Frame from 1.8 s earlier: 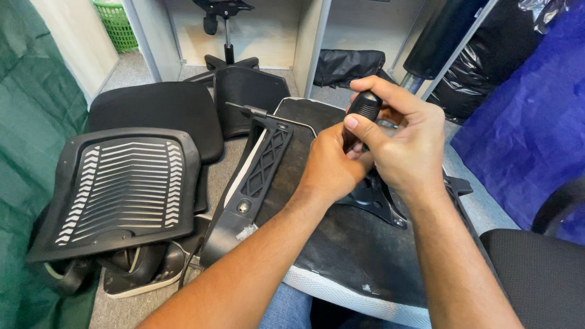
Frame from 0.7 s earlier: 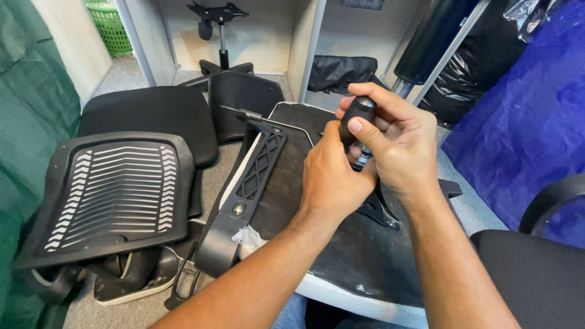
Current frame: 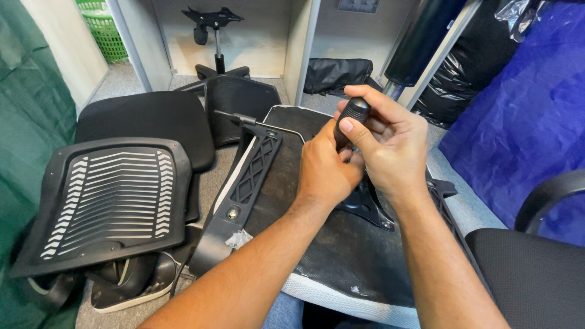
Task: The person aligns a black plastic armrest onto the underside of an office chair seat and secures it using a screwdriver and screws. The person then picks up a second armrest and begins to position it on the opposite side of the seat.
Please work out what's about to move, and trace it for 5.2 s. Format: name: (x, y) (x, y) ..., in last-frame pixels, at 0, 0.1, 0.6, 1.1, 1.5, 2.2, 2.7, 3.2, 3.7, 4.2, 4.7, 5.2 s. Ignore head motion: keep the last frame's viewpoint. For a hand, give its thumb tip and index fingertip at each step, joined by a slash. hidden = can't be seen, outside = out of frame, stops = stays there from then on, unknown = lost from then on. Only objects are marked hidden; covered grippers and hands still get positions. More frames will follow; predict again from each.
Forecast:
left hand: (361, 147)/(356, 125) (362, 149)/(357, 129) (361, 157)/(356, 147) (358, 165)/(343, 158) (364, 150)/(353, 147) (358, 164)/(350, 155) (365, 147)/(346, 132) (361, 151)/(354, 140) (362, 162)/(347, 121) (356, 169)/(362, 137) (367, 158)/(362, 151) (365, 155)/(351, 135)
right hand: (343, 121)/(349, 89) (342, 120)/(350, 88) (346, 123)/(357, 89) (356, 129)/(349, 89) (350, 120)/(348, 90) (339, 123)/(346, 94) (348, 115)/(346, 85) (347, 118)/(349, 87) (363, 111)/(357, 79) (353, 111)/(356, 83) (344, 116)/(357, 89) (350, 114)/(352, 88)

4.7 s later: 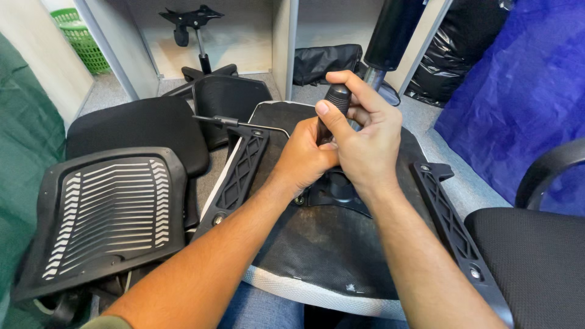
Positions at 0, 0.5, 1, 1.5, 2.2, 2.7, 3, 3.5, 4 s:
left hand: (350, 148)/(345, 141) (347, 145)/(331, 126) (350, 137)/(338, 129) (351, 147)/(333, 127) (352, 144)/(348, 136) (358, 136)/(334, 119) (353, 130)/(335, 119) (351, 140)/(349, 128) (355, 133)/(352, 127)
right hand: (320, 108)/(330, 78) (325, 106)/(324, 79) (317, 110)/(323, 80) (331, 112)/(331, 81) (329, 109)/(339, 78) (329, 109)/(328, 83) (326, 110)/(327, 84) (328, 107)/(336, 81) (347, 95)/(336, 72)

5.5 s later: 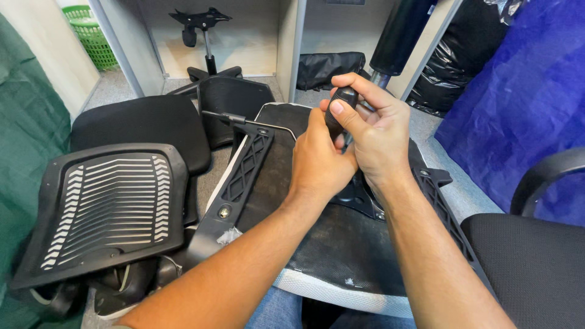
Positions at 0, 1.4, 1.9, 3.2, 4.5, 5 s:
black-handled Phillips screwdriver: (334, 124) (330, 129) (322, 134) (324, 134) (397, 213) (499, 242)
left hand: (362, 136)/(334, 109) (347, 144)/(331, 121) (345, 142)/(340, 140) (347, 140)/(342, 142) (332, 215)/(333, 192) (337, 213)/(336, 196)
right hand: (333, 106)/(335, 82) (339, 110)/(331, 85) (320, 114)/(320, 84) (318, 111)/(325, 79) (413, 225)/(404, 210) (522, 260)/(510, 243)

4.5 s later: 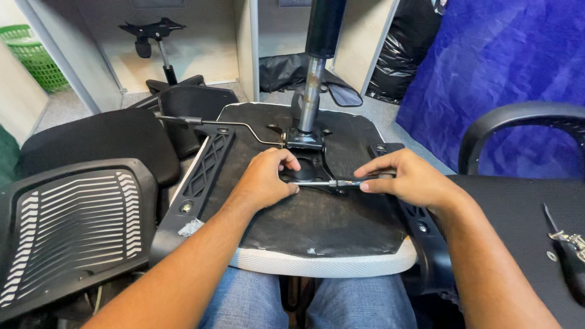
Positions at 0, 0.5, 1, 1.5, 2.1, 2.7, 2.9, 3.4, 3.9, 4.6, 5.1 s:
black-handled Phillips screwdriver: (352, 182) (449, 202) (524, 237) (517, 237) (516, 236) (528, 232) (537, 244) (548, 243) stops
black-handled flathead screwdriver: (565, 252) (565, 252) (565, 252) (565, 252) (565, 252) (565, 252) (565, 252) (562, 247) outside (415, 162) (396, 156)
left hand: (296, 192)/(294, 171) (300, 190)/(297, 174) (329, 199)/(342, 178) (333, 203)/(340, 184) (336, 204)/(338, 187) (337, 204)/(341, 185) stops
right hand: (366, 189)/(358, 178) (461, 207)/(451, 195) (525, 240)/(527, 229) (518, 242)/(522, 231) (517, 243)/(523, 232) (538, 241)/(569, 251) (534, 261)/(569, 268) (576, 270)/(581, 278) outside (467, 138)/(478, 127) (428, 126)/(437, 114)

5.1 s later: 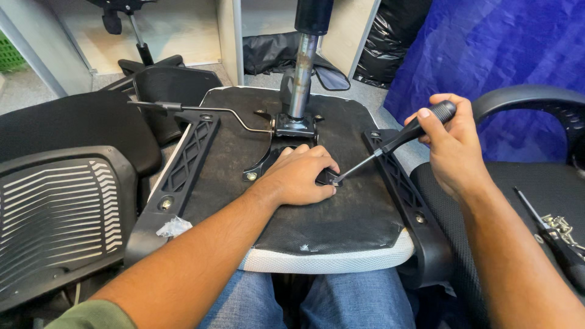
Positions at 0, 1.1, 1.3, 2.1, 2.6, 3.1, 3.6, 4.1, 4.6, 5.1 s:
black-handled flathead screwdriver: (395, 143) (371, 137) (359, 154) (372, 132) (365, 123) (368, 127) (355, 139) (363, 142) (477, 175) (533, 248)
left hand: (331, 193)/(334, 175) (331, 196)/(334, 176) (332, 195)/(334, 177) (342, 215)/(335, 172) (341, 217)/(335, 171) (340, 216)/(335, 172) (340, 217)/(334, 174) (339, 201)/(335, 174) (338, 197)/(333, 178) (338, 194)/(334, 177)
right hand: (423, 111)/(433, 98) (383, 103)/(389, 95) (360, 122)/(364, 118) (389, 96)/(392, 87) (376, 75)/(386, 59) (384, 78)/(392, 63) (366, 102)/(380, 85) (377, 106)/(390, 82) (500, 191)/(537, 192) (537, 270)/(553, 264)

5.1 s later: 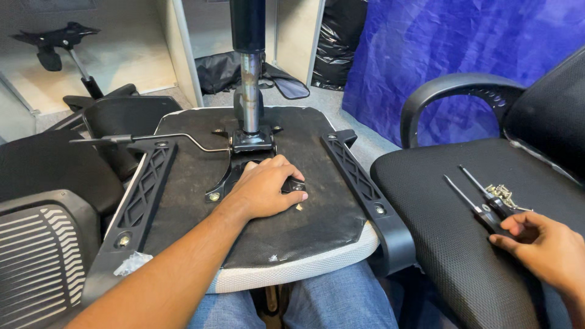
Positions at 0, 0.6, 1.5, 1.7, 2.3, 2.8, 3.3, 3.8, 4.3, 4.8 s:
small silver screw: hidden hidden hidden hidden hidden hidden hidden (383, 143) (305, 182) (301, 186)
right hand: (497, 239)/(509, 231) (495, 212)/(486, 199) (504, 182)/(497, 182) (504, 182)/(499, 180) (498, 187)/(490, 190) (489, 192)/(486, 204) (490, 187)/(491, 191) (378, 148)/(385, 140) (310, 183)/(306, 175) (306, 187)/(298, 181)

